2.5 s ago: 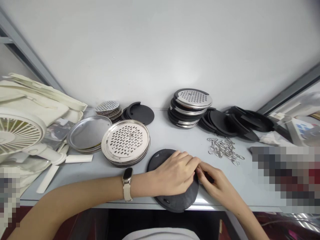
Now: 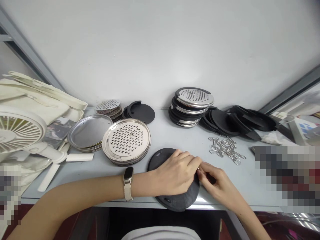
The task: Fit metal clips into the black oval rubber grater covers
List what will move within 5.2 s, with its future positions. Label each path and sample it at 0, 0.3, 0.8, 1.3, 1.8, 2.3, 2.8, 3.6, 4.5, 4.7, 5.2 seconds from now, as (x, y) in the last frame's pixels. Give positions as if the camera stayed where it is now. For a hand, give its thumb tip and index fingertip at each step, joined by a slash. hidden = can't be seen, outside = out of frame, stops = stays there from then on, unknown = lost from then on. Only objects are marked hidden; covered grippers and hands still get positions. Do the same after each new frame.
left hand: (194, 171)/(197, 170) (192, 170)/(197, 170) (194, 169)/(196, 169) (192, 170)/(196, 170) (192, 171)/(195, 171) (193, 171)/(195, 171) (192, 171)/(197, 171) (191, 169)/(204, 164) (191, 169)/(200, 159) (190, 169)/(199, 162) (192, 169)/(198, 163)
right hand: (197, 170)/(204, 181) (202, 167)/(213, 180) (196, 167)/(200, 177) (197, 168)/(200, 180) (197, 169)/(207, 182) (196, 169)/(205, 182) (197, 170)/(201, 180) (198, 171)/(208, 181) (201, 165)/(206, 176) (197, 168)/(206, 179) (197, 168)/(206, 179)

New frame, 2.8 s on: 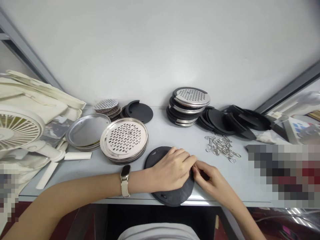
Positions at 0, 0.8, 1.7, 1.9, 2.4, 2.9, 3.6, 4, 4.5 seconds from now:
left hand: (188, 169)/(192, 169) (187, 166)/(199, 161) (187, 166)/(195, 157) (186, 167)/(195, 159) (187, 166)/(194, 161) (187, 167)/(194, 165) (188, 166)/(194, 166) (187, 166)/(194, 164) (188, 165)/(194, 162)
right hand: (193, 168)/(197, 178) (194, 169)/(203, 178) (197, 163)/(202, 174) (193, 165)/(201, 176) stops

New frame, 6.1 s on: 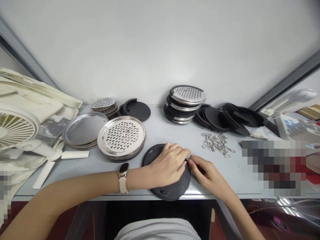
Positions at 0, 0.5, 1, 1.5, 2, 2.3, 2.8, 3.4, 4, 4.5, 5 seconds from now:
right hand: (189, 161)/(196, 172) (189, 161)/(196, 172) (189, 160)/(195, 172) (195, 155)/(198, 167) (189, 161)/(197, 172) stops

